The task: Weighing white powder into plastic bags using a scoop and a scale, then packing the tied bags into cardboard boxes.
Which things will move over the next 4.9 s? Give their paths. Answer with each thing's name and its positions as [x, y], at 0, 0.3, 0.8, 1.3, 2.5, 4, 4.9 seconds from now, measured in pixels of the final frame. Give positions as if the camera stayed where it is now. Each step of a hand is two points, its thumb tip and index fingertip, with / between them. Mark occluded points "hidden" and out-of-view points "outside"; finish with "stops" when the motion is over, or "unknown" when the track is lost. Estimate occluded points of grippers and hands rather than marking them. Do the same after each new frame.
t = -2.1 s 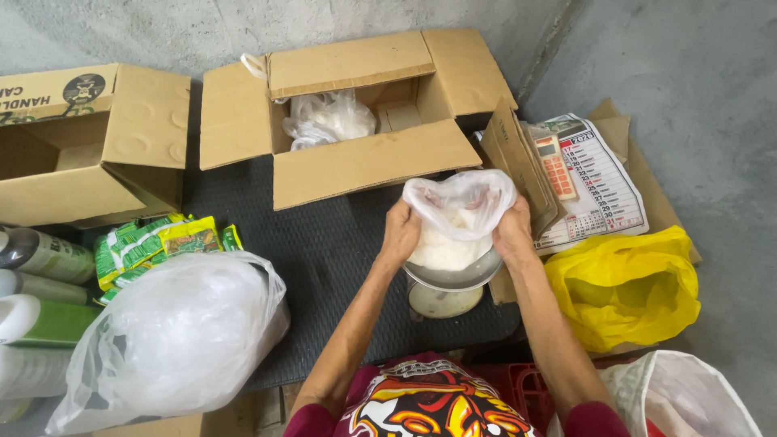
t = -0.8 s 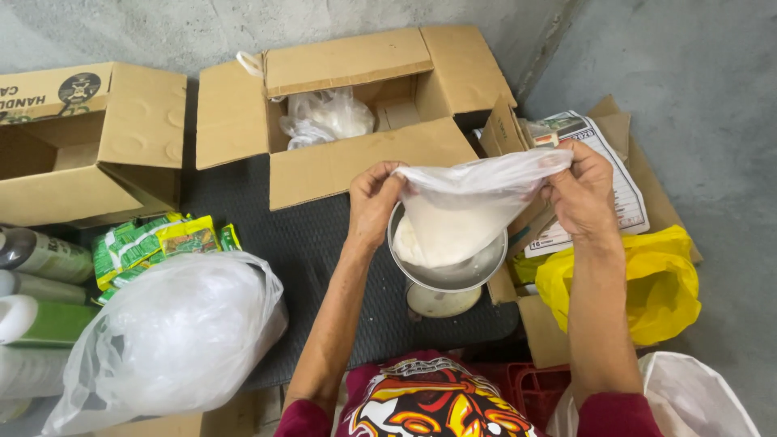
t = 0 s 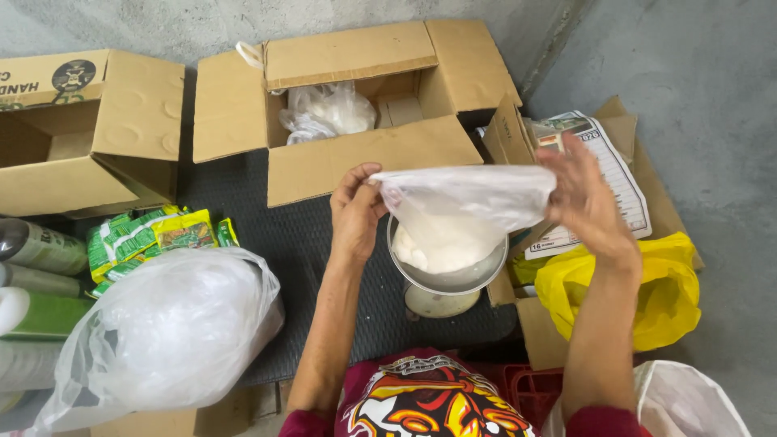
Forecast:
clear plastic bag of white powder: [454, 218] [455, 223] [463, 215] [460, 215] [462, 222] [462, 220] [469, 240]
left hand: [373, 180]/[378, 168] [421, 241]/[380, 191] [443, 196]/[442, 192] [443, 190]/[442, 187] [474, 199]/[470, 182] [456, 266]/[429, 190] [452, 233]/[472, 214]
right hand: [542, 211]/[564, 136] [480, 279]/[495, 212] [463, 204]/[462, 193] [457, 193]/[457, 187] [466, 172]/[462, 162] [461, 181]/[453, 192] [476, 158]/[480, 162]

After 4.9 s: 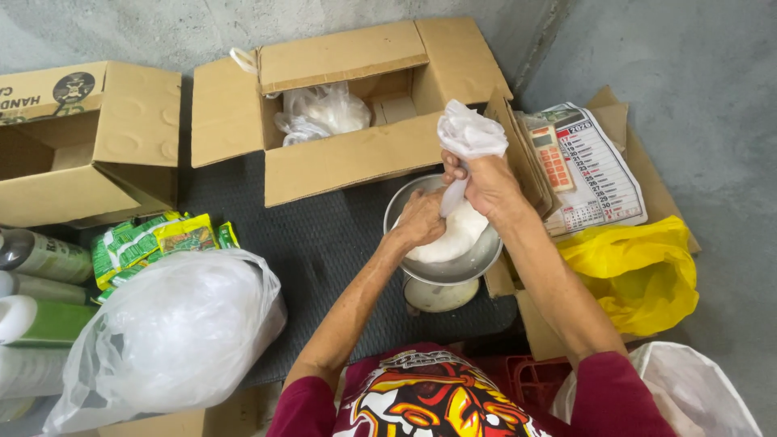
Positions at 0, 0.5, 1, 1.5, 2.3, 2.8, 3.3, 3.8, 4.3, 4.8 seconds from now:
clear plastic bag of white powder: [449, 221] [453, 233] [453, 231] [455, 234] [443, 234] [426, 214] [433, 219] [440, 237] stops
left hand: [435, 217]/[454, 198] [463, 227]/[465, 224] [470, 215]/[475, 212] [466, 205]/[465, 215] [450, 204]/[469, 212] [464, 229]/[465, 228] [446, 230]/[450, 228] [440, 240]/[453, 231] [443, 218]/[442, 207] [443, 211]/[438, 206]
right hand: [449, 138]/[453, 143] [495, 125]/[500, 129] [577, 153]/[579, 158] [550, 195]/[571, 142] [426, 293]/[424, 282] [363, 228]/[388, 183] [455, 300]/[438, 290] [416, 200]/[415, 203] [471, 219]/[469, 199] [456, 227]/[457, 216]

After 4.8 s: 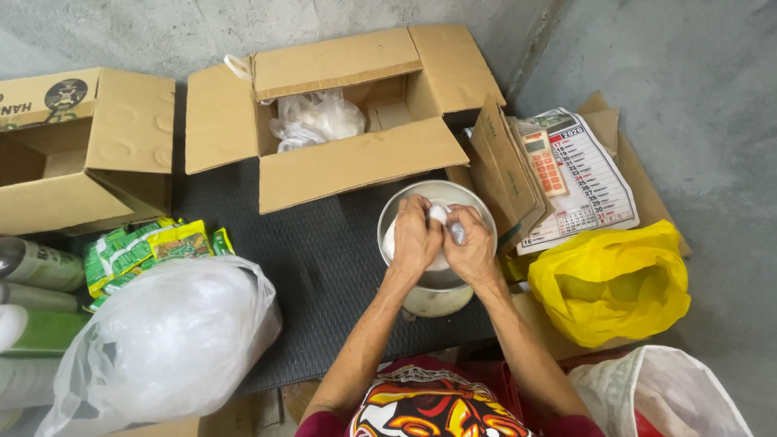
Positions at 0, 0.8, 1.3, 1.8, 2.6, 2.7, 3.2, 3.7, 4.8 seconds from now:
left hand: [433, 213]/[427, 208] [434, 216]/[433, 211] [428, 223]/[426, 221] [434, 236]/[437, 204] [434, 231]/[434, 216] [432, 233]/[437, 214] [439, 227]/[440, 213] [431, 231]/[436, 215] [436, 222]/[430, 216]
right hand: [446, 228]/[447, 218] [446, 213]/[449, 205] [439, 220]/[440, 213] [444, 218]/[442, 213] [447, 238]/[437, 207] [441, 228]/[439, 214] [442, 225]/[443, 219] [444, 215]/[446, 210] [442, 212]/[439, 195]

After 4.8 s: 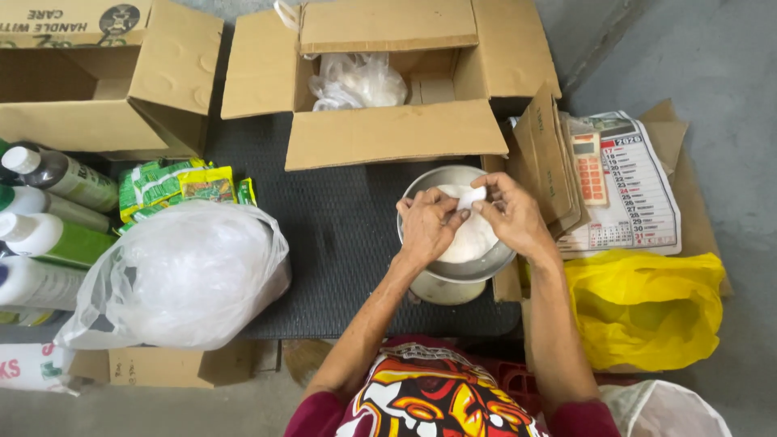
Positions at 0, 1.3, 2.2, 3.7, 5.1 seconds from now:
large carrier bag stuffed with plastic bags: [185, 277] [185, 277] [136, 291] [129, 301] [167, 283]
left hand: [466, 215]/[461, 207] [313, 239]/[309, 224] [159, 279]/[143, 262] [154, 277]/[164, 267] [198, 296]/[205, 296]
right hand: [475, 206]/[475, 187] [314, 240]/[298, 224] [200, 242]/[193, 232] [181, 232]/[162, 239] [171, 252]/[157, 238]

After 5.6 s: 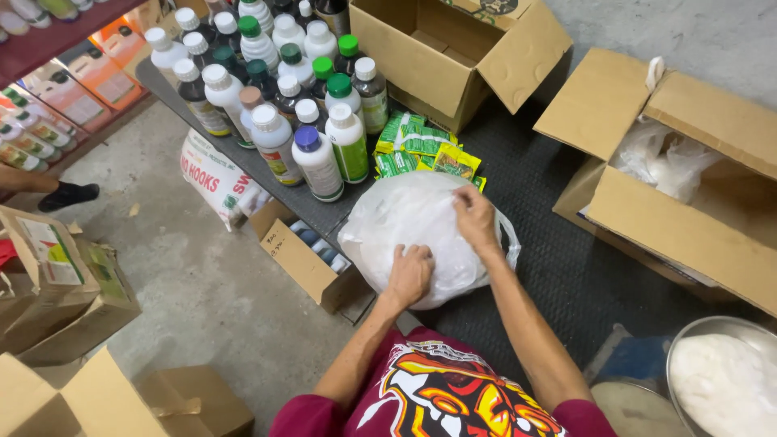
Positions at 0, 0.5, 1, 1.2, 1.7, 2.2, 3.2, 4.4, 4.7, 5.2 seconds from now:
left hand: [426, 270]/[428, 270] [410, 260]/[411, 254] [435, 266]/[438, 219] [430, 268]/[434, 237] [429, 263]/[434, 234] [406, 232]/[409, 212] [428, 213]/[434, 209] [383, 223]/[375, 225] [390, 214]/[379, 197] [426, 228]/[422, 205]
right hand: [455, 199]/[455, 193] [501, 200]/[499, 194] [444, 235]/[436, 228] [430, 213]/[435, 199] [452, 180]/[447, 174] [455, 213]/[456, 205] [454, 209]/[446, 203] [509, 196]/[503, 199] [500, 245]/[480, 218] [451, 256]/[448, 234]

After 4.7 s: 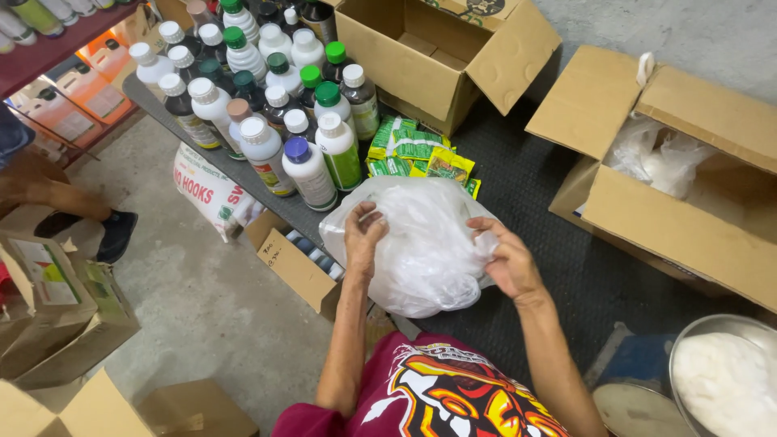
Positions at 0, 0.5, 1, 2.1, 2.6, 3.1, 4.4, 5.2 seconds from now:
empty clear plastic bag: [437, 237] [440, 222] [438, 243] [473, 248] [543, 257] [544, 293] [580, 352] [568, 323]
left hand: [382, 223]/[371, 207] [419, 237]/[414, 214] [375, 249]/[377, 224] [407, 248]/[405, 234] [530, 289]/[519, 233] [513, 233]/[524, 228] [546, 329]/[568, 327] [533, 309]/[545, 311]
right hand: [493, 252]/[472, 225] [445, 265]/[441, 242] [499, 223]/[481, 219] [470, 249]/[473, 221] [527, 264]/[544, 229] [587, 353]/[598, 347] [623, 354]/[630, 325] [582, 365]/[594, 341]

